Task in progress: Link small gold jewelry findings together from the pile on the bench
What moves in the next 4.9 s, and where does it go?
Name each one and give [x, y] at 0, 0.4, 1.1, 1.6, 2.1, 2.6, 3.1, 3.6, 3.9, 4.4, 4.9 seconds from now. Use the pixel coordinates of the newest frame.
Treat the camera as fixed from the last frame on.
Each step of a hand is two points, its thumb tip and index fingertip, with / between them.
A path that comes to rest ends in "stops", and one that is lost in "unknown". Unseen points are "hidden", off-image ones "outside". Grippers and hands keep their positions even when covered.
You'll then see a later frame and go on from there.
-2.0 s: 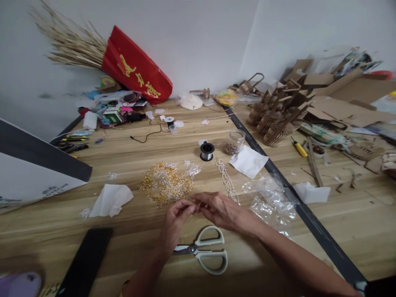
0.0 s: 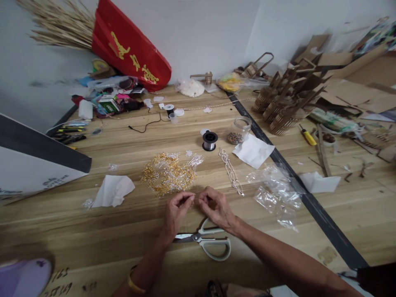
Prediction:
left hand: [194, 198]/[195, 198] [194, 198]/[196, 197] [194, 198]/[195, 197] [174, 188]/[174, 188] [187, 206]/[191, 210] [196, 215]/[196, 216] [185, 209]/[185, 213] [172, 209]/[171, 211] [169, 205]/[171, 207] [172, 204]/[174, 208] [187, 202]/[191, 203]
right hand: [200, 201]/[201, 205] [200, 200]/[201, 204] [198, 199]/[200, 203] [202, 197]/[203, 201] [205, 191]/[206, 195] [205, 193]/[206, 196] [206, 191]/[207, 195] [206, 192]/[207, 195] [205, 192]/[207, 195] [204, 193]/[206, 196] [198, 194]/[200, 198]

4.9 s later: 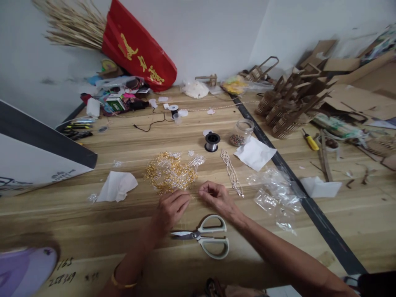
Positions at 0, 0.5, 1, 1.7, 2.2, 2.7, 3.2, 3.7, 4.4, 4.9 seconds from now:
left hand: [189, 200]/[192, 201] [192, 204]/[199, 202] [192, 194]/[192, 190] [200, 195]/[199, 197] [198, 196]/[196, 195] [195, 194]/[195, 194] [194, 194]/[196, 196] stops

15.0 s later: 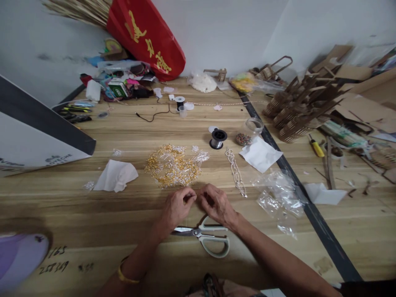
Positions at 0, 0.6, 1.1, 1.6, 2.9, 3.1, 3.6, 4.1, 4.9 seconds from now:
left hand: [193, 197]/[195, 200] [191, 194]/[192, 197] [190, 196]/[193, 198] [191, 196]/[194, 198] [198, 187]/[194, 185] [195, 186]/[194, 184] [194, 186]/[193, 187] [196, 189]/[194, 183] [197, 190]/[194, 188]
right hand: [202, 197]/[201, 199] [202, 197]/[199, 192] [202, 199]/[191, 192] [199, 199]/[194, 200] [198, 190]/[199, 191] stops

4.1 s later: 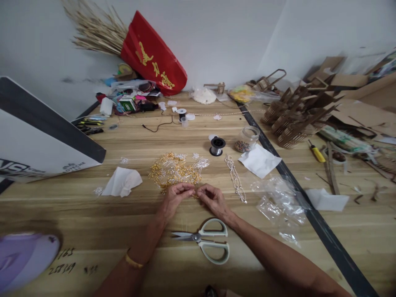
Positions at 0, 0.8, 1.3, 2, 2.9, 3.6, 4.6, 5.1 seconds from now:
left hand: [195, 193]/[194, 187] [196, 194]/[194, 193] [196, 196]/[194, 194] [195, 196]/[196, 193] [195, 196]/[195, 196] [194, 192]/[193, 195] stops

